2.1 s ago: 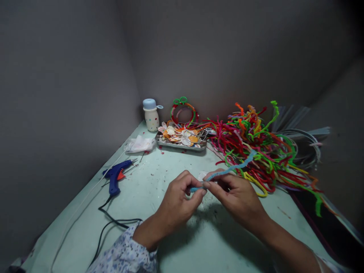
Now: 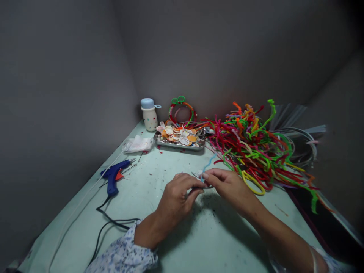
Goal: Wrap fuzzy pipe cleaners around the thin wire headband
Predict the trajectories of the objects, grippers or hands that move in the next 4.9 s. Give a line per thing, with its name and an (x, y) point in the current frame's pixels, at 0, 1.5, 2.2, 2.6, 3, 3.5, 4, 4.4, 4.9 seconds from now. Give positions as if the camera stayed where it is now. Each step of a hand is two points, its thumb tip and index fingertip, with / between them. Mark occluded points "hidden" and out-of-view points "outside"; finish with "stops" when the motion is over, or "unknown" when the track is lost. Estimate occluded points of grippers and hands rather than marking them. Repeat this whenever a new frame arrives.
thin wire headband, partly wrapped: (200, 182) (196, 174) (193, 171) (194, 172) (199, 176) (200, 181) (201, 184) (201, 188) (202, 189)
light blue pipe cleaner: (206, 167) (202, 167) (195, 182) (199, 190) (204, 192) (213, 198) (227, 194) (216, 170) (215, 169)
left hand: (202, 189)/(207, 186) (190, 177)/(190, 178) (188, 174)/(188, 179) (191, 176)/(190, 181) (194, 179)/(197, 183) (198, 183)/(202, 185) (198, 185)/(203, 188) (202, 191)/(203, 191) (201, 192)/(200, 194)
right hand: (204, 174)/(203, 183) (203, 182)/(201, 178) (199, 186)/(197, 188) (204, 187)/(200, 193) (209, 181)/(204, 179) (209, 185)/(202, 183) (208, 187)/(203, 184) (205, 183)/(206, 187) (205, 180)/(207, 186)

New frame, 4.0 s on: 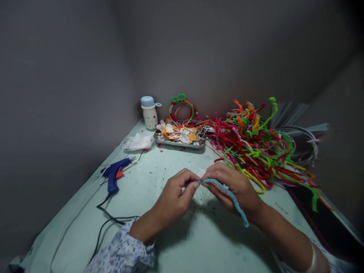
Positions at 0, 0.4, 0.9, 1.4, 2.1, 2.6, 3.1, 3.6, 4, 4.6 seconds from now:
thin wire headband, partly wrapped: (201, 182) (201, 185) (202, 187) (195, 179) (197, 176) (197, 175) (197, 174) (195, 169) (196, 169) (192, 166)
light blue pipe cleaner: (227, 192) (216, 167) (214, 167) (203, 158) (207, 156) (203, 163) (191, 175) (197, 173) (196, 172) (196, 176)
left hand: (198, 183)/(203, 186) (201, 188)/(203, 188) (200, 189)/(199, 192) (193, 180)/(191, 183) (193, 178)/(197, 173) (194, 178)/(197, 172) (194, 178)/(197, 172) (189, 174)/(189, 172) (191, 174)/(189, 173) (187, 170)/(186, 170)
right hand: (207, 184)/(203, 182) (205, 180)/(206, 185) (205, 177)/(207, 184) (204, 181)/(198, 178) (205, 176)/(200, 174) (205, 175)/(200, 174) (205, 176)/(200, 173) (209, 168)/(204, 163) (207, 168)/(209, 164) (208, 170)/(205, 159)

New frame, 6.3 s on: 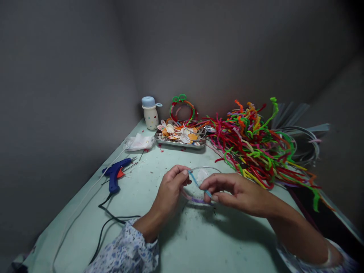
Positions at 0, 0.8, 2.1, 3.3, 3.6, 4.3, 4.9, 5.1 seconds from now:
thin wire headband, partly wrapped: (196, 168) (198, 173) (199, 182) (206, 189) (204, 191) (203, 179) stops
light blue pipe cleaner: (200, 187) (209, 195) (226, 208) (215, 164) (212, 168) (201, 164) (196, 180) (196, 180)
left hand: (188, 171)/(191, 173) (193, 173)/(193, 182) (198, 176)/(199, 187) (205, 187)/(205, 192) (210, 192)/(205, 194) (204, 183)/(200, 184) (198, 181)/(199, 184) (198, 181)/(198, 184)
right hand: (211, 198)/(201, 190) (221, 191)/(210, 188) (207, 185)/(201, 181) (207, 183)/(211, 188) (207, 185)/(212, 191) (209, 182)/(201, 175) (207, 183)/(200, 177) (205, 182)/(199, 179)

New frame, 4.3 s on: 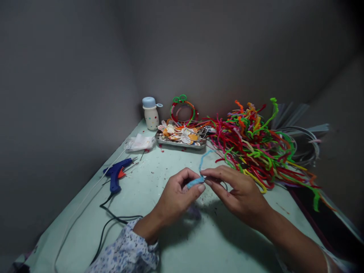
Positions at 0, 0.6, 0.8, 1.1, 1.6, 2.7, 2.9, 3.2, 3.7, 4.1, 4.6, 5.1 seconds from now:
thin wire headband, partly wrapped: (203, 179) (203, 180) (203, 180) (203, 181) (201, 182) (199, 175) (199, 175) (194, 171) (188, 163) (189, 163) (187, 160) (186, 158)
light blue pipe cleaner: (201, 165) (197, 180) (196, 180) (197, 181) (191, 183) (204, 190) (203, 190) (201, 189) (193, 181) (193, 183) (191, 175) (190, 176)
left hand: (204, 183)/(201, 184) (199, 181)/(199, 184) (198, 181)/(199, 184) (199, 181)/(199, 186) (199, 180)/(197, 181) (197, 175)/(198, 180) (195, 174)/(195, 180) (189, 168)/(188, 176) (180, 163)/(179, 173) (181, 164)/(180, 173) (178, 162)/(179, 169) (176, 162)/(176, 169)
right hand: (210, 182)/(201, 175) (208, 183)/(201, 177) (205, 182)/(200, 179) (204, 181)/(201, 181) (204, 181)/(200, 181) (201, 178)/(200, 182) (201, 177)/(200, 182) (204, 175)/(200, 181) (202, 180)/(201, 184) (202, 190)/(198, 186) (201, 173)/(202, 176) (201, 175)/(201, 178)

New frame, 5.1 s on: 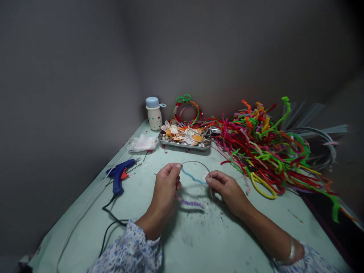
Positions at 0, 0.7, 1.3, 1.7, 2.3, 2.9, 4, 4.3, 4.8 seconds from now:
thin wire headband, partly wrapped: (191, 161) (189, 158) (189, 159) (190, 158) (189, 158) (195, 169) (199, 183) (201, 185) (202, 187)
light blue pipe cleaner: (195, 179) (194, 176) (196, 177) (196, 177) (196, 175) (199, 181) (221, 211) (228, 202) (230, 194)
left hand: (181, 165)/(181, 172) (178, 164)/(178, 171) (179, 164)/(178, 172) (180, 165)/(179, 172) (178, 163)/(179, 170) (190, 171)/(190, 178) (200, 182)/(202, 185) (201, 185)/(201, 189) (203, 185)/(202, 191)
right hand: (207, 179)/(207, 181) (207, 179)/(208, 178) (214, 181)/(211, 177) (215, 183)/(212, 180) (229, 171)/(227, 164) (208, 188)/(208, 187) (208, 190)/(201, 184) (210, 193)/(204, 187) (209, 190)/(204, 186)

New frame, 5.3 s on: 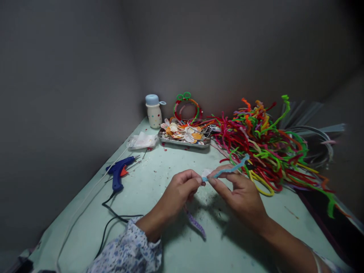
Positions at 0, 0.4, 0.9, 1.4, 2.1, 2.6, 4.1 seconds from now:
thin wire headband, partly wrapped: (204, 180) (206, 183) (207, 188) (206, 182) (206, 182) (207, 184) (208, 187)
light blue pipe cleaner: (229, 170) (218, 166) (213, 176) (208, 172) (204, 182) (208, 202) (232, 218)
left hand: (203, 179)/(201, 186) (205, 181)/(203, 188) (209, 186)/(208, 192) (205, 182)/(203, 188) (205, 182)/(204, 187) (206, 185)/(206, 190) (208, 188)/(208, 193)
right hand: (211, 179)/(209, 179) (210, 177)/(210, 183) (213, 180)/(213, 189) (211, 178)/(213, 179) (211, 183)/(207, 181) (212, 185)/(210, 187) (214, 184)/(215, 192)

